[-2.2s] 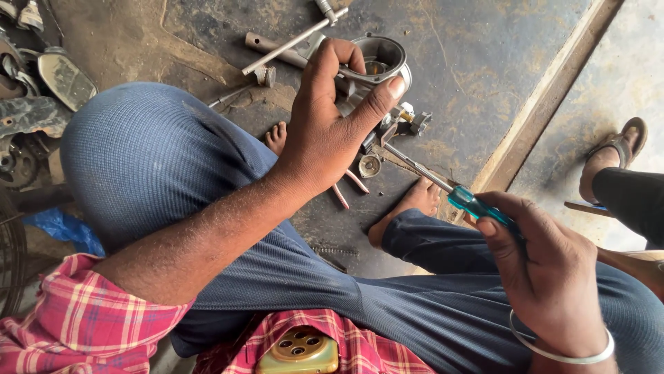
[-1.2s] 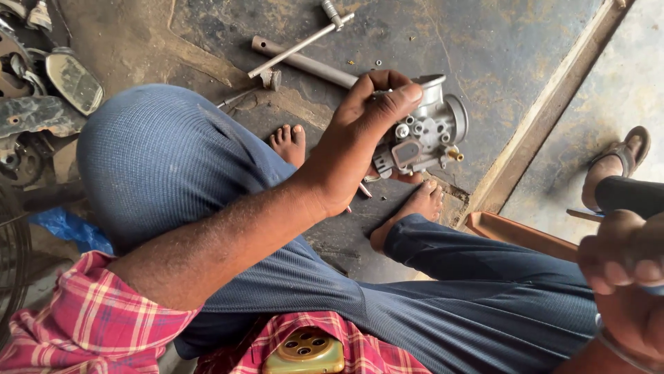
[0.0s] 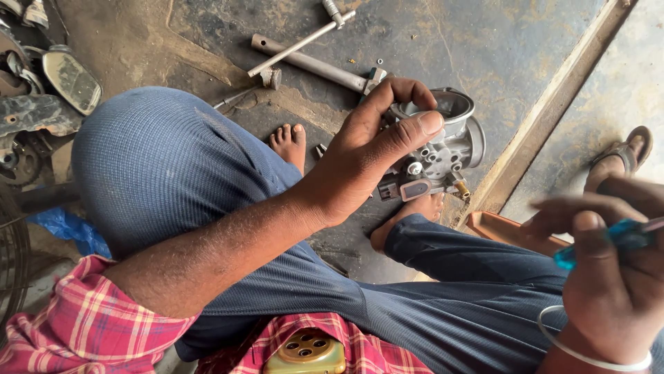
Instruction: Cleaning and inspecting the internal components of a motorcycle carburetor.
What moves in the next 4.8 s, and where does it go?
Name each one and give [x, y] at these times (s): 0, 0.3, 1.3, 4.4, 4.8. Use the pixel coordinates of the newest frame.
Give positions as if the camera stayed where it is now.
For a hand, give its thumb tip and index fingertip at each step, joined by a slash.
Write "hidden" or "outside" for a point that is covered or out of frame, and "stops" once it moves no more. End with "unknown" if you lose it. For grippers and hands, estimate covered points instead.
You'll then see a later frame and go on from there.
silver carburetor body: [436, 148] [437, 157] [452, 204] [616, 238] [620, 236]
blue-handled screwdriver: [628, 235] [580, 222] [545, 246] outside outside
left hand: [427, 128]/[431, 110] [431, 137]/[435, 128] [459, 263]/[472, 145] unknown
right hand: [590, 202]/[592, 178] [530, 223]/[543, 216] [512, 219]/[505, 206] [658, 271]/outside [662, 269]/outside

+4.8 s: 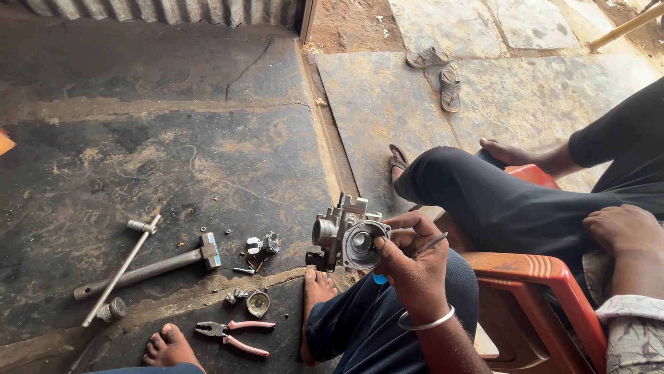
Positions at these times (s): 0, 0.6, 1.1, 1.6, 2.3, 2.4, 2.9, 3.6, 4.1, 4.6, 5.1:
silver carburetor body: [350, 238] [341, 236] [308, 268] [272, 294] [266, 297] stops
blue-handled screwdriver: [410, 258] [402, 254] [370, 273] [331, 290] [327, 296] stops
right hand: [379, 239]/[385, 228] [371, 236]/[379, 224] [335, 259]/[341, 244] [303, 285]/[293, 265] [303, 295]/[293, 270] stops

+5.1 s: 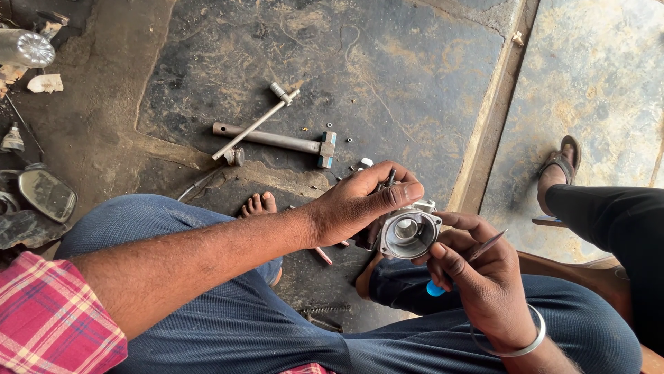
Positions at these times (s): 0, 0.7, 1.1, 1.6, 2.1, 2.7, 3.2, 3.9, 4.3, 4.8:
silver carburetor body: [404, 229] [392, 196] [281, 99] [223, 137] hidden hidden [373, 135] [332, 169] [356, 197] [365, 226]
blue-handled screwdriver: [466, 262] [476, 262] [415, 243] [474, 229] [516, 285] [384, 290] [366, 275] [406, 272] [508, 264] [457, 287]
long coil spring: [330, 309] [330, 309] [330, 309] [330, 309] [330, 309] [330, 309] hidden hidden [466, 240] [414, 259]
left hand: [411, 191]/[416, 193] [386, 179]/[409, 154] [229, 96]/[273, 102] [257, 138]/[286, 145] [292, 202]/[304, 208] [316, 232]/[326, 236] [371, 125]/[379, 150] [317, 155]/[344, 136] [359, 172]/[361, 169] [367, 198]/[372, 197]
right hand: [442, 247]/[435, 217] [447, 246]/[442, 206] [394, 200]/[388, 190] [469, 192]/[463, 194] [462, 247]/[460, 233] [357, 310]/[348, 294] [347, 303]/[338, 295] [410, 193]/[413, 164] [440, 237]/[453, 213] [397, 256]/[411, 224]

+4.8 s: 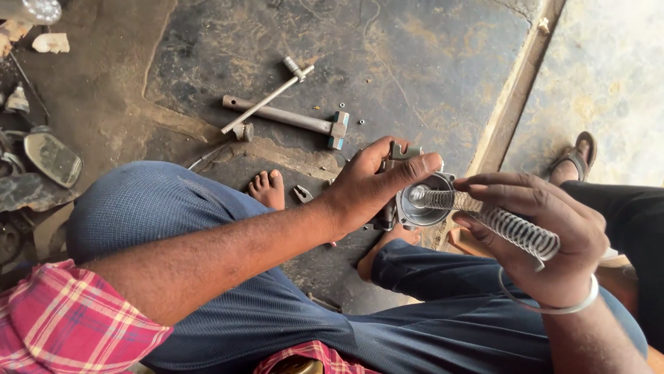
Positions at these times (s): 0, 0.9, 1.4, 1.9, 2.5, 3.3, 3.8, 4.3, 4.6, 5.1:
silver carburetor body: [417, 194] [408, 198] [412, 196] [409, 194] [408, 194] [414, 200] [409, 197] [414, 177] [374, 106] [344, 99]
blue-handled screwdriver: [524, 249] [466, 249] [483, 259] [544, 259] [495, 266] [480, 215] [467, 219] [484, 196] [383, 201] [359, 214]
long coil spring: [488, 216] [446, 222] [453, 221] [447, 225] [425, 232] [426, 206] [422, 205] [424, 188] [384, 114] [324, 107]
left hand: [428, 163]/[421, 168] [425, 173]/[415, 167] [422, 171]/[411, 165] [418, 168]/[411, 167] [416, 166]/[411, 172] [427, 203]/[419, 174] [427, 206]/[415, 169] [423, 183]/[410, 142] [379, 119]/[369, 76] [352, 111]/[334, 70]
right hand: [458, 219]/[478, 187] [431, 228]/[431, 198] [432, 248]/[437, 207] [466, 269]/[484, 194] [452, 280]/[441, 234] [428, 219]/[435, 189] [417, 225]/[424, 188] [479, 148]/[481, 127] [406, 166]/[406, 157] [394, 189]/[400, 187]

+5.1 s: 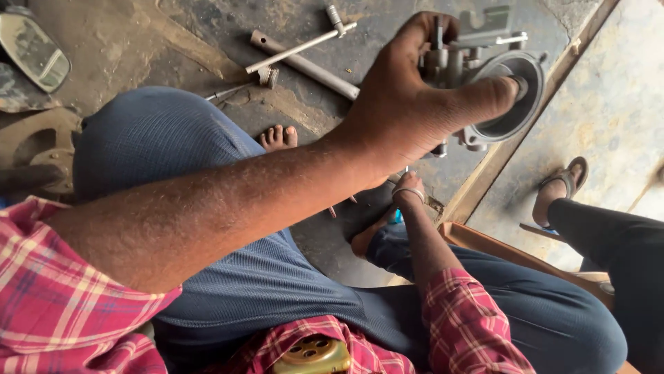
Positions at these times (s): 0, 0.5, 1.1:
silver carburetor body: [485, 83] [491, 102] [487, 105]
blue-handled screwdriver: [399, 203] [451, 189] [451, 189]
long coil spring: [517, 88] [509, 110] [529, 173]
left hand: [509, 99]/[470, 46] [520, 104]/[479, 64] [511, 106]/[474, 74]
right hand: [402, 181]/[408, 180] [355, 174]/[362, 164] [363, 171]/[372, 165]

